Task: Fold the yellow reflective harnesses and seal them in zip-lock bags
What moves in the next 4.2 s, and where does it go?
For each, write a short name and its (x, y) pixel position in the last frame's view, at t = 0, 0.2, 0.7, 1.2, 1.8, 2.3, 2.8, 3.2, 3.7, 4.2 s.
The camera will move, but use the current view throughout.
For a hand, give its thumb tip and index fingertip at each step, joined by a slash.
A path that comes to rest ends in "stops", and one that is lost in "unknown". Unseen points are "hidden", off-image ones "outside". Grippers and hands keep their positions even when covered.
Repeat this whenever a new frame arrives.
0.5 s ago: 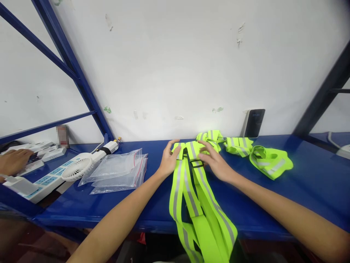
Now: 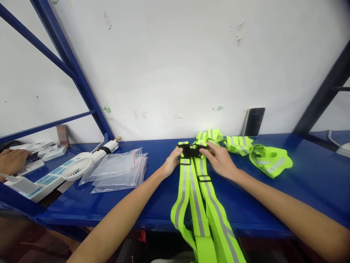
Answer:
left hand: (184, 149)/(190, 146) (190, 153)/(188, 144) (189, 161)/(193, 146) (190, 152)/(191, 154) (188, 151)/(189, 151) (190, 152)/(190, 158) (191, 149)/(190, 155) (185, 145)/(185, 152) (186, 150)/(187, 154) (186, 148)/(190, 159)
right hand: (201, 149)/(203, 152) (201, 147)/(208, 155) (205, 143)/(206, 151) (201, 146)/(201, 151) (203, 151)/(201, 150) (201, 150)/(197, 145) (199, 150)/(196, 156) (191, 153)/(192, 150) (188, 152)/(188, 149) (187, 153)/(193, 159)

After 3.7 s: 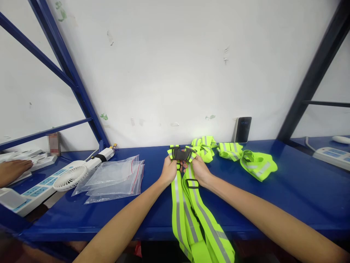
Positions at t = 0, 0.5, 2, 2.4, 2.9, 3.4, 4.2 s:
yellow reflective harness: (194, 205) (195, 207) (194, 212) (191, 207) (189, 208) (187, 207) (191, 207)
left hand: (182, 157)/(184, 161) (183, 156)/(187, 166) (186, 165)/(181, 153) (185, 164)/(179, 149) (185, 168)/(181, 154) (186, 164)/(181, 155) (185, 161)/(183, 159)
right hand: (185, 159)/(184, 156) (183, 160)/(189, 165) (187, 160)/(184, 158) (186, 158)/(184, 152) (186, 160)/(186, 148) (186, 159)/(183, 151) (186, 160)/(185, 158)

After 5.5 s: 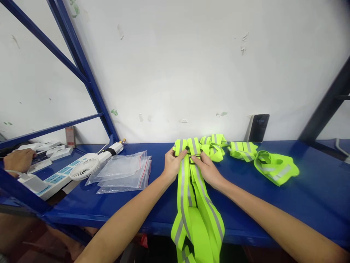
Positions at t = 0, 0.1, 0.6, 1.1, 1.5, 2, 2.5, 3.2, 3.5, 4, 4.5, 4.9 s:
yellow reflective harness: (194, 197) (193, 198) (191, 198) (190, 200) (191, 196) (192, 194) (193, 195) (188, 196) (187, 197) (190, 193) (191, 184) (185, 177)
left hand: (188, 150)/(185, 147) (187, 150)/(184, 147) (187, 151)/(184, 147) (188, 158)/(188, 146) (191, 160)/(193, 156) (196, 163)/(197, 156) (198, 162)/(198, 155) (198, 162)/(198, 157) (196, 162)/(193, 157) (197, 164)/(194, 155) (190, 152)/(192, 148) (188, 153)/(185, 144)
right hand: (191, 156)/(190, 152) (193, 157)/(190, 151) (195, 157)/(193, 148) (196, 152)/(196, 148) (195, 155)/(198, 140) (196, 154)/(197, 142) (198, 153)/(201, 140) (196, 158)/(195, 147) (195, 159)/(191, 154) (198, 160)/(198, 159) (203, 160)/(193, 152) (194, 153)/(193, 143)

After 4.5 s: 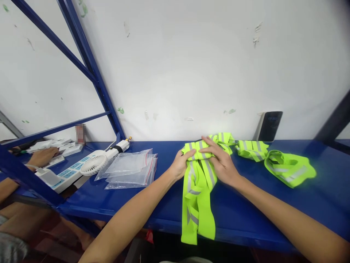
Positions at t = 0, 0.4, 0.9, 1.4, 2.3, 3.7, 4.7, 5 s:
yellow reflective harness: (198, 183) (192, 176) (192, 177) (193, 179) (210, 150) (215, 145) (201, 158) (205, 158)
left hand: (197, 150)/(199, 147) (195, 151)/(192, 142) (197, 155)/(195, 145) (198, 156)/(197, 149) (204, 169)/(205, 161) (199, 163)/(192, 154) (205, 165)/(194, 165) (207, 166)/(197, 165)
right hand: (210, 159)/(200, 150) (201, 152)/(200, 142) (200, 155)/(194, 146) (199, 158)/(194, 151) (215, 140)/(216, 136) (227, 135)/(224, 128) (209, 145)/(209, 136) (214, 142)/(212, 133)

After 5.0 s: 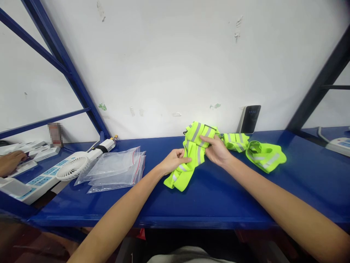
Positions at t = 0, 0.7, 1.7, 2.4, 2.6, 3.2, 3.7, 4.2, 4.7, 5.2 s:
yellow reflective harness: (191, 152) (188, 156) (179, 165) (185, 158) (184, 159) (189, 148) (190, 157) (192, 154) (193, 150) (189, 153)
left hand: (194, 160)/(184, 160) (198, 162)/(197, 157) unknown
right hand: (199, 136)/(198, 127) (193, 143)/(191, 136) (194, 159)/(181, 147) (188, 150)/(185, 137) (188, 150)/(185, 137) (196, 140)/(195, 129) (194, 143)/(192, 135) (195, 142)/(193, 134) (199, 136)/(197, 130) (191, 152)/(186, 139)

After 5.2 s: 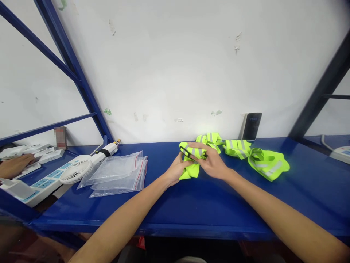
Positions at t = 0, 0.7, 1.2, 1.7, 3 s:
left hand: (196, 162)/(193, 151) (182, 149)/(191, 152) (180, 148)/(193, 155) (186, 155)/(184, 141) (184, 147)/(184, 147)
right hand: (193, 157)/(188, 145) (199, 168)/(182, 157) (190, 172)/(183, 156) (195, 147)/(195, 152) (184, 163)/(188, 157)

